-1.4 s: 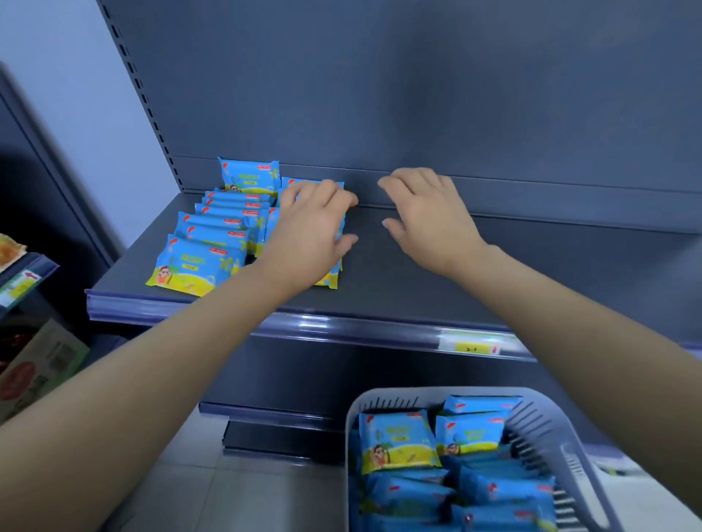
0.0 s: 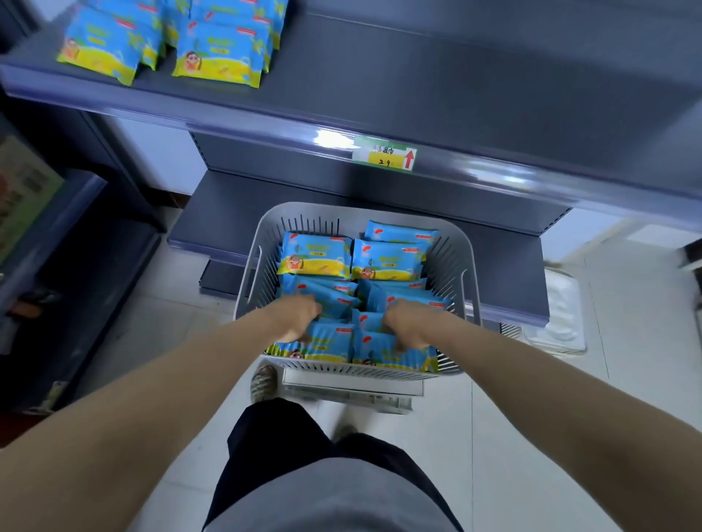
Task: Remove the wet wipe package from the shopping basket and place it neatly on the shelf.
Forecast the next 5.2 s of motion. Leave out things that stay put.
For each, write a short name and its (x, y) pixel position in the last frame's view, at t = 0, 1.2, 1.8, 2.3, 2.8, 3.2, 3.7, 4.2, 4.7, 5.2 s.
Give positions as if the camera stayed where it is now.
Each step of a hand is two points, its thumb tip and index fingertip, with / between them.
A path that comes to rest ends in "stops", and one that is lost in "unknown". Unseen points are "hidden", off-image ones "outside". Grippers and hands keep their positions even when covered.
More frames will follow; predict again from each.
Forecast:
blue and yellow wet wipe pack: (386, 327) outside outside hidden hidden hidden hidden hidden hidden hidden
blue and yellow wet wipe pack: (320, 306) outside (315, 2) (333, 13) (334, 25) stops
blue and yellow wet wipe pack: (406, 299) (406, 299) (406, 299) (406, 299) (406, 299) (406, 299) (406, 299) (403, 305) (412, 293) (391, 173)
blue and yellow wet wipe pack: hidden hidden hidden hidden hidden (318, 295) (318, 295) (322, 304) (322, 302) (320, 280)
left hand: (309, 343)/(313, 319) (261, 7)/outside outside (329, 0)/outside outside outside (345, 265)/(346, 232) (313, 298)/(319, 274) (305, 290)/(318, 281) (304, 262)/(308, 256)
right hand: (395, 350)/(398, 335) outside outside outside outside outside (408, 272)/(401, 252) (429, 311)/(421, 305) (427, 271)/(421, 274) (413, 155)/(400, 151)

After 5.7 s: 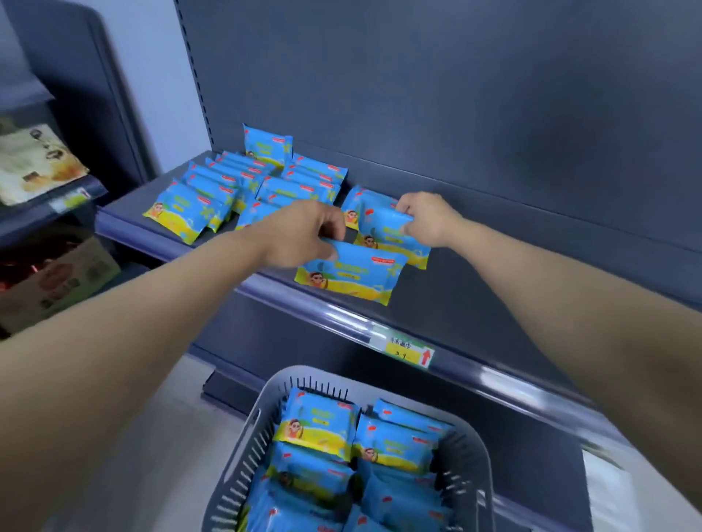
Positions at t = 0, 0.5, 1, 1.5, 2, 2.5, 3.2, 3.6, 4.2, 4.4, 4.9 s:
blue and yellow wet wipe pack: (393, 236) (375, 203) (376, 202) (376, 202) hidden hidden hidden hidden hidden hidden hidden
blue and yellow wet wipe pack: (351, 271) (353, 235) (362, 226) stops
blue and yellow wet wipe pack: (406, 507) (406, 507) (406, 507) (406, 507) (406, 507) (406, 507) (399, 499) (412, 504) (400, 412) (398, 353) (373, 246)
blue and yellow wet wipe pack: (296, 516) (296, 516) (296, 516) (296, 516) (296, 516) (296, 516) (296, 516) (294, 530) (284, 524) (306, 463) (321, 265)
left hand: (332, 257)/(335, 247) (340, 220)/(345, 211) (354, 210)/(360, 195) (364, 192)/(367, 161) (376, 262)/(385, 201) (338, 491)/(340, 435) (305, 507)/(317, 471) (277, 530)/(295, 494) (270, 491)/(284, 482) (288, 440)/(301, 424) (305, 246)/(313, 239)
right hand: (408, 226)/(402, 217) (384, 198)/(382, 191) (397, 187)/(394, 178) (401, 188)/(408, 149) (440, 259)/(448, 200) (419, 476)/(407, 440) (424, 500)/(415, 500) (417, 486)/(410, 463) (408, 401)/(401, 384) (414, 340)/(395, 324) (383, 236)/(376, 219)

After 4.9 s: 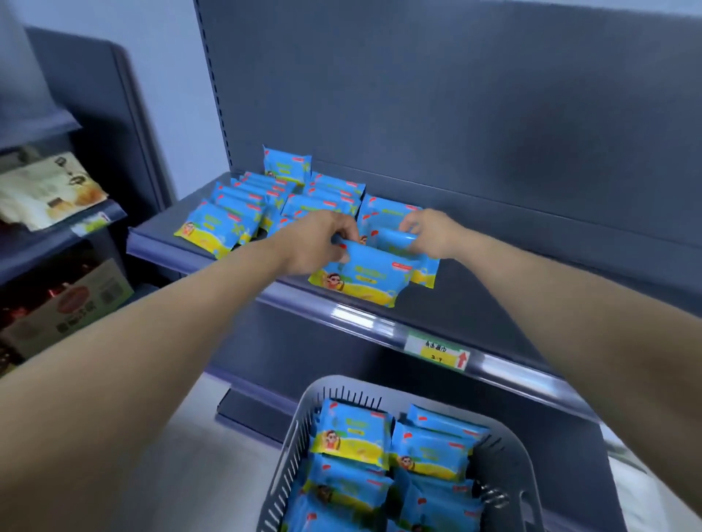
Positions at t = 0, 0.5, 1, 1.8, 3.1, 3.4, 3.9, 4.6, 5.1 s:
blue and yellow wet wipe pack: (403, 256) (383, 224) (387, 227) hidden hidden hidden hidden hidden hidden
blue and yellow wet wipe pack: (361, 273) (361, 253) (374, 250) stops
blue and yellow wet wipe pack: (441, 510) (441, 510) (441, 510) (441, 510) (430, 506) (433, 508) (451, 466) (459, 302) (373, 260)
blue and yellow wet wipe pack: (352, 433) (352, 433) (352, 433) (352, 433) (352, 431) (350, 426) (351, 432) (355, 326) (292, 244)
left hand: (345, 256)/(353, 248) (345, 243)/(351, 232) (359, 236)/(368, 214) (425, 219)/(438, 166) (348, 465)/(356, 428) (344, 433)/(350, 401) (343, 437)/(343, 402) (343, 330)/(342, 306) (277, 239)/(282, 226)
right hand: (411, 245)/(403, 230) (390, 223)/(389, 208) (406, 206)/(405, 194) (488, 215)/(493, 165) (457, 505)/(446, 510) (459, 510)/(453, 524) (453, 450)/(441, 421) (463, 282)/(463, 264) (383, 250)/(373, 235)

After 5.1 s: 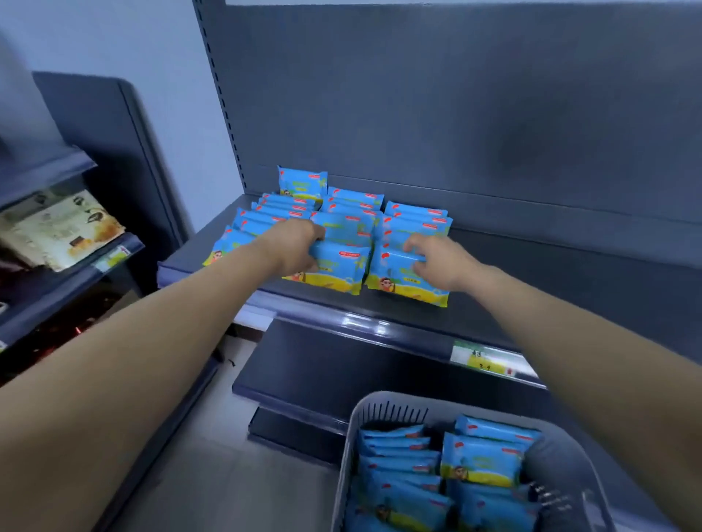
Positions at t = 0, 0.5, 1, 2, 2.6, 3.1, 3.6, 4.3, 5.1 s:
blue and yellow wet wipe pack: (482, 460) (482, 460) (482, 460) (482, 460) (470, 465) (481, 454) (534, 273) (489, 221) hidden
blue and yellow wet wipe pack: (408, 503) (408, 503) (408, 503) (408, 503) (405, 506) (403, 499) (506, 358) (485, 250) (483, 245)
left hand: (313, 264)/(316, 250) (324, 266)/(329, 235) (341, 270)/(348, 232) (425, 485)/(423, 446) (387, 485)/(395, 459) (389, 484)/(392, 475) (477, 347)/(479, 336) (480, 241)/(482, 235) (491, 223)/(489, 203)
right hand: (417, 264)/(404, 249) (401, 268)/(407, 243) (418, 262)/(415, 239) (509, 459)/(489, 429) (504, 469)/(488, 436) (510, 454)/(491, 424) (569, 275)/(555, 254) (506, 216)/(500, 211) (539, 212)/(534, 195)

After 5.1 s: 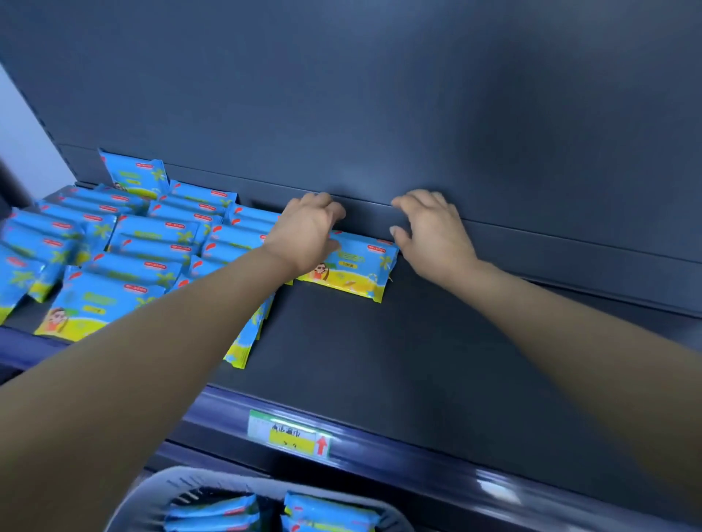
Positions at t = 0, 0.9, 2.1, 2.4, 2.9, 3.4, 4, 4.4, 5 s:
blue and yellow wet wipe pack: outside outside outside outside (356, 327) (351, 264) (352, 266) hidden hidden
blue and yellow wet wipe pack: outside outside outside outside (297, 460) (329, 317) (335, 296) (330, 307) (330, 307)
left hand: (339, 238)/(341, 210) outside outside outside (280, 437)/(280, 419) (312, 311)/(317, 287) (325, 282)/(328, 252) (297, 245)/(313, 193) outside/(183, 519)
right hand: (395, 225)/(394, 201) (269, 523)/(286, 410) outside/(331, 530) (320, 526)/(301, 480) (375, 315)/(373, 285) (366, 257)/(363, 249) (400, 246)/(393, 233) (355, 232)/(362, 178) outside/(270, 467)

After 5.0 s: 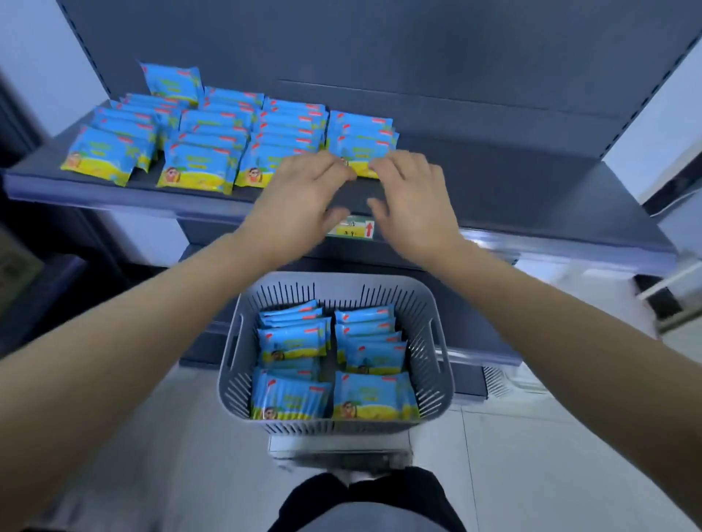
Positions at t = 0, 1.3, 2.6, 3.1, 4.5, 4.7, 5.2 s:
blue and yellow wet wipe pack: (375, 356) (375, 361) (365, 146) (370, 146) hidden hidden hidden
blue and yellow wet wipe pack: (291, 342) (295, 345) (346, 167) (353, 175) stops
left hand: (341, 213)/(345, 179) (286, 335)/(295, 317) (342, 155)/(341, 148) (357, 162)/(359, 143) (321, 295)/(321, 262) (308, 341)/(311, 309) (276, 403)/(288, 373)
right hand: (376, 200)/(374, 166) (388, 355)/(383, 344) (372, 143)/(381, 131) (391, 127)/(386, 119) (373, 277)/(365, 258) (373, 312)/(364, 297) (385, 348)/(375, 340)

